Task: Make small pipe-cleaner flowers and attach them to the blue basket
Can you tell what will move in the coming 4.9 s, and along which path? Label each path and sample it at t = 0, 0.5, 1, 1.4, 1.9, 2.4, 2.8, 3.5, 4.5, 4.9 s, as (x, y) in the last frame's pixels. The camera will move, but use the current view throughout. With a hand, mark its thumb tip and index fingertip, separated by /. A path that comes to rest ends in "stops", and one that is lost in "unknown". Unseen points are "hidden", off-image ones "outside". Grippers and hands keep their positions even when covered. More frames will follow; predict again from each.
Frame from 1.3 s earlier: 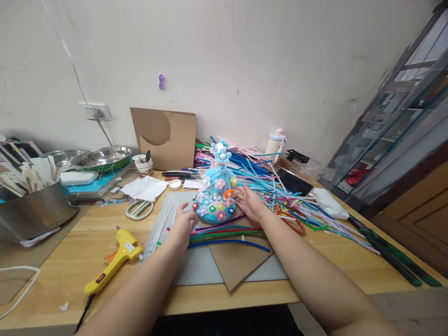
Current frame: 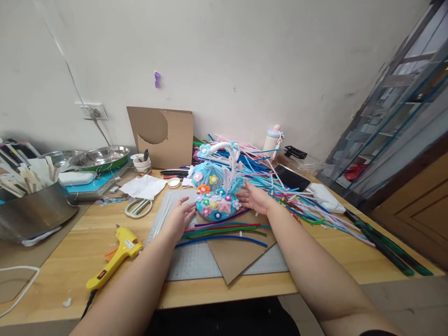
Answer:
pink pipe cleaner: hidden hidden hidden hidden hidden hidden (220, 226) (222, 224) (204, 220) (197, 234)
bunch of translucent glue sticks: (167, 211) (167, 211) (167, 211) (167, 211) (167, 211) (167, 211) (167, 211) (167, 211) (171, 204) (173, 203)
purple pipe cleaner: (223, 221) (224, 220) (217, 223) (216, 227) (215, 227) (214, 220) (216, 214) (224, 218) stops
left hand: (193, 210)/(189, 198) (200, 221)/(200, 220) (202, 229)/(205, 229) (202, 234)/(204, 236) (207, 229)/(208, 228) (208, 221)/(212, 225) (198, 218)/(200, 221) (209, 230)/(212, 231) (191, 204)/(192, 205) (176, 211)/(169, 210)
right hand: (245, 181)/(237, 187) (249, 210)/(253, 212) (232, 221)/(226, 224) (230, 226)/(225, 225) (227, 226)/(225, 227) (228, 222)/(226, 223) (239, 212)/(239, 214) (237, 216)/(237, 216) (219, 218)/(214, 221) (219, 216)/(211, 217)

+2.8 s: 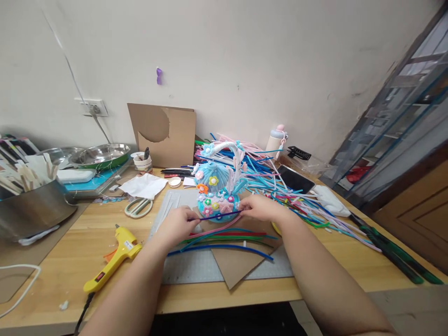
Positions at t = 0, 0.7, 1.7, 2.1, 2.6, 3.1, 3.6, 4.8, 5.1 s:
pink pipe cleaner: (223, 228) (224, 226) (206, 222) (200, 237) (209, 257) (203, 240) (231, 192) (209, 241) (208, 241)
bunch of translucent glue sticks: (170, 207) (170, 207) (173, 204) (174, 203) (177, 203) (139, 187) (175, 230) (211, 232) (211, 236)
purple pipe cleaner: (220, 217) (229, 224) stops
left hand: (200, 219)/(202, 223) (211, 232)/(214, 233) (193, 205)/(193, 206) (177, 211)/(170, 210) (177, 208)/(175, 207) (148, 190)/(149, 186) (184, 236)/(187, 235) (210, 239)/(214, 254) (212, 240)/(216, 258)
right hand: (242, 214)/(242, 216) (239, 217)/(240, 217) (222, 220)/(217, 223) (222, 219)/(214, 220) (228, 245)/(231, 251) (223, 232)/(221, 237) (252, 196)/(252, 204) (221, 249)/(227, 260) (217, 248)/(215, 261)

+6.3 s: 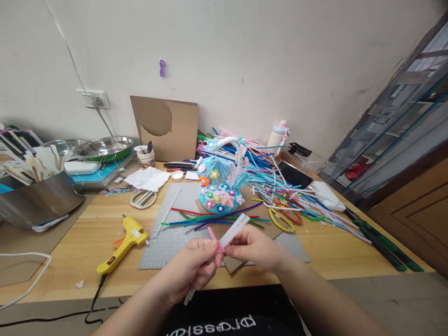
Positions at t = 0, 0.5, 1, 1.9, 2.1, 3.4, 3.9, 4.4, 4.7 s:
pink pipe cleaner: (218, 245) (218, 241) (224, 258) (220, 247) (233, 278) (222, 240) (220, 232) (223, 227) (228, 226)
bunch of translucent glue sticks: (220, 247) (226, 239) (233, 253) (227, 240) (244, 284) (218, 253) (223, 223) (217, 245) (219, 238)
left hand: (219, 240)/(217, 263) (223, 241)/(218, 262) (226, 254)/(222, 281) (222, 241)/(217, 267) (236, 282)/(222, 303) (224, 244)/(228, 243) (224, 229)/(221, 235) (224, 221)/(224, 227) (226, 221)/(226, 224)
right hand: (221, 252)/(224, 258) (230, 243)/(233, 251) (227, 265)/(230, 266) (224, 254)/(225, 258) (235, 279)/(235, 276) (225, 245)/(224, 248) (224, 235)/(223, 241) (226, 234)/(221, 230) (226, 234)/(223, 236)

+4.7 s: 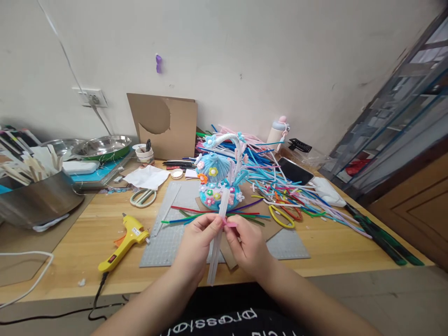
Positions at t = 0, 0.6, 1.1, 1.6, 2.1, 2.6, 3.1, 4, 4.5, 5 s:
pink pipe cleaner: (227, 223) (226, 225) (226, 233) (227, 226) (235, 238) (256, 217) (232, 230) (224, 209) stops
bunch of translucent glue sticks: (218, 235) (218, 234) (218, 231) (221, 231) (244, 228) (215, 234) (179, 203) stops
left hand: (226, 218)/(226, 221) (225, 220)/(225, 225) (225, 222)/(224, 230) (227, 223)/(227, 228) (232, 244)/(222, 250) (211, 241)/(203, 250) (218, 230)/(219, 211) (220, 207)/(222, 210) (224, 218)/(225, 214) (223, 210)/(221, 213)
right hand: (226, 231)/(223, 234) (227, 235)/(225, 224) (225, 230)/(229, 245) (226, 227)/(229, 237) (224, 237)/(227, 239) (252, 209)/(255, 213) (235, 230)/(219, 216) (232, 206)/(228, 211) (228, 215)/(236, 222) (224, 206)/(226, 208)

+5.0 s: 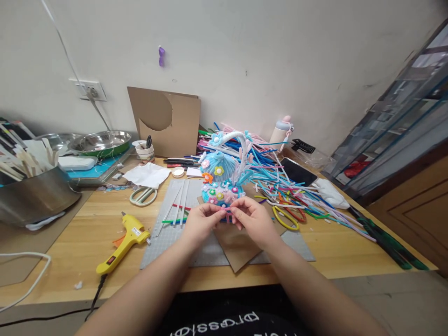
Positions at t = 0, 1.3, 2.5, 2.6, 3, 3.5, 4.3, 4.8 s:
left hand: (229, 211)/(225, 214) (225, 209)/(226, 207) (228, 212)/(226, 212) (228, 212)/(225, 212) (232, 215)/(228, 216) (235, 222)/(226, 224) (227, 214)/(222, 206) (224, 212)/(223, 208)
right hand: (230, 207)/(231, 209) (228, 209)/(229, 210) (237, 209)/(242, 215) (235, 207)/(237, 211) (234, 207)/(232, 209) (237, 209)/(240, 209) stops

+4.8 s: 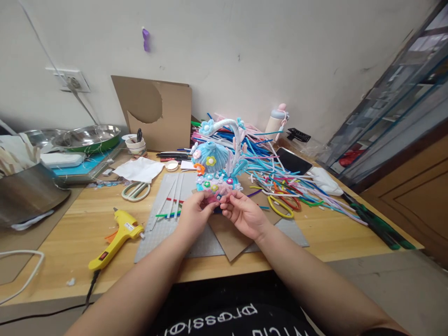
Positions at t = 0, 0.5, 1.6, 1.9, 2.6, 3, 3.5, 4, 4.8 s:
pink pipe cleaner: (217, 199) (224, 204) (225, 201) (222, 204) (228, 227) (223, 223) (226, 227) (228, 221) (235, 222)
left hand: (217, 204)/(216, 199) (222, 208)/(222, 211) (226, 207)/(220, 213) (223, 207)/(219, 210) (224, 226)/(223, 237) (219, 223)/(218, 236) (224, 223)/(221, 237) (229, 223)/(226, 226) (230, 218)/(224, 225)
right hand: (229, 196)/(231, 198) (233, 195)/(235, 196) (224, 205)/(226, 208) (225, 207)/(226, 211) (230, 227)/(222, 227) (228, 226)/(219, 225) (231, 228)/(222, 230) (229, 218)/(234, 224) (233, 222)/(230, 227)

